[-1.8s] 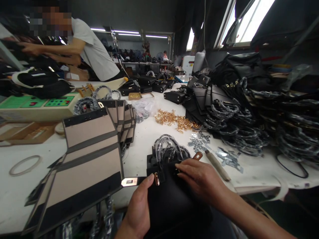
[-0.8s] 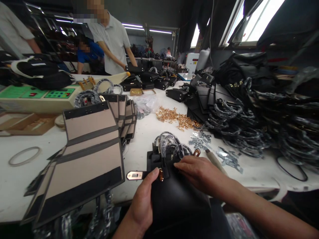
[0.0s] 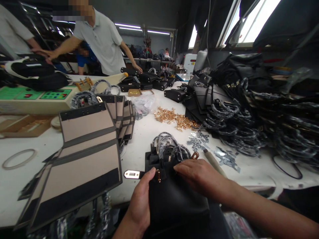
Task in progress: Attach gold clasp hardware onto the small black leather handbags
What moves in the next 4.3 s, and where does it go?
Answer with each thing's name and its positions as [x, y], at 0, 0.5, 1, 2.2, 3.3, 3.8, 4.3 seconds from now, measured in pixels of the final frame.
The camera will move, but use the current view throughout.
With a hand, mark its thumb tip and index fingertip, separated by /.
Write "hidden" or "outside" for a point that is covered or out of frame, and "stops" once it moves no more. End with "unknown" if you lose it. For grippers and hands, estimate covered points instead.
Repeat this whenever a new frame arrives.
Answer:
black leather handbag panel with beige lining: [174, 194] [175, 194] [175, 194] [175, 195] [175, 197] stops
gold clasp: hidden [177, 172] hidden hidden [173, 175] [176, 179] [175, 175]
left hand: [157, 170]/[170, 164] [158, 171]/[168, 167] [158, 172]/[167, 168] [158, 171]/[159, 173] [156, 172]/[158, 175] [157, 177]/[163, 174] [155, 175]/[160, 171]
right hand: [181, 173]/[175, 174] [178, 175]/[174, 171] [176, 174]/[175, 174] [175, 176]/[174, 176] [175, 176]/[174, 178] [178, 184]/[175, 186] [178, 181]/[174, 174]

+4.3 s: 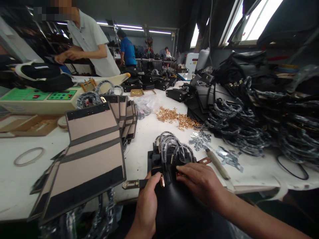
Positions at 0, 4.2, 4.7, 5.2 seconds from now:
black leather handbag panel with beige lining: [178, 196] [92, 132] stops
black leather handbag panel with wrapped handles: hidden [174, 166] [174, 166] [178, 178]
right hand: [180, 178]/[176, 172] [108, 141]/[119, 129] [187, 132]/[186, 130] [181, 131]/[183, 130]

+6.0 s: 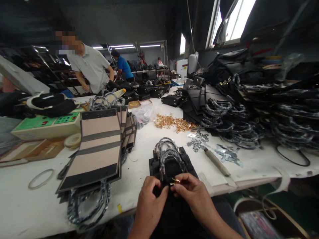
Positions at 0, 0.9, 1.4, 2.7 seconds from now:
black leather handbag panel with wrapped handles: [177, 202] [173, 215] [173, 219] [175, 220]
gold clasp: [172, 184] [168, 185] [171, 203] hidden
left hand: [165, 186]/[161, 191] [158, 197]/[155, 189] [158, 203]/[154, 193] [162, 196]/[166, 197]
right hand: [175, 184]/[177, 180] [170, 188]/[170, 190] [171, 206]/[174, 215] [171, 204]/[166, 203]

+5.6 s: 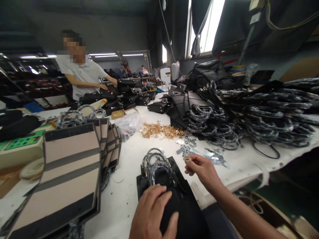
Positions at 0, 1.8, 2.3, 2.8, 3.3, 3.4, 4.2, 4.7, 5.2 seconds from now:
black leather handbag panel with wrapped handles: hidden [173, 221] [180, 224] [183, 229] [184, 226] [184, 226] [186, 229] [185, 231] [186, 233]
gold clasp: [187, 159] hidden [194, 194] [197, 196] [200, 195] [200, 193] [200, 196] [198, 197] [194, 193]
right hand: [185, 162]/[183, 162] [193, 202]/[185, 191] [197, 196]/[196, 200] [197, 201]/[195, 204] [204, 198]/[202, 200] [207, 195]/[206, 197] [205, 198]/[199, 194] [203, 200]/[199, 195] [198, 199]/[192, 193]

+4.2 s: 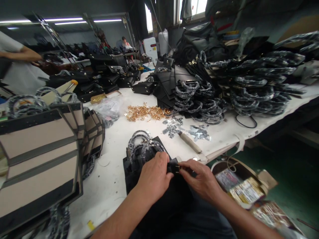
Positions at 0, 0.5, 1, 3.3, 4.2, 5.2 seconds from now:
black leather handbag panel with wrapped handles: [164, 196] [162, 198] [162, 200] [144, 195] stops
gold clasp: [177, 169] [176, 169] [172, 167] [118, 162] [138, 200] [143, 196]
left hand: [169, 174]/[168, 164] [165, 173]/[164, 165] [164, 171]/[163, 167] [107, 178]/[119, 165] [138, 204]/[138, 192] [143, 199]/[145, 191]
right hand: [182, 169]/[177, 167] [180, 171]/[176, 168] [175, 171]/[171, 167] [118, 162]/[113, 160] [141, 204]/[140, 203] [146, 199]/[147, 204]

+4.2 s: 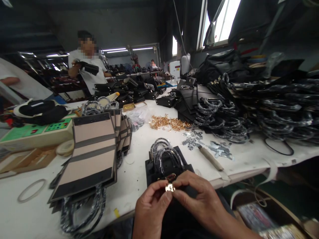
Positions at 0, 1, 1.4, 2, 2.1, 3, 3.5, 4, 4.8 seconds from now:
black leather handbag panel with wrapped handles: [172, 198] [172, 198] [172, 198] [172, 198] [172, 198] [172, 198] [171, 195] [176, 192] [171, 194]
gold clasp: [170, 188] [171, 189] [170, 191] [172, 198] [172, 198] [171, 198] [177, 196] [188, 175] [177, 181]
left hand: [171, 190]/[167, 184] [171, 191]/[171, 187] [170, 193]/[169, 189] [171, 200]/[170, 198] [170, 199]/[169, 196] [171, 203]/[170, 199] [161, 189]/[153, 176] [162, 180]/[157, 173] [162, 184]/[162, 188]
right hand: [174, 191]/[173, 190] [175, 191]/[176, 196] [174, 192]/[173, 193] [175, 189]/[176, 199] [175, 189]/[175, 198] [172, 200]/[170, 199] [179, 196]/[178, 193] [190, 178]/[186, 172] [178, 183]/[175, 179]

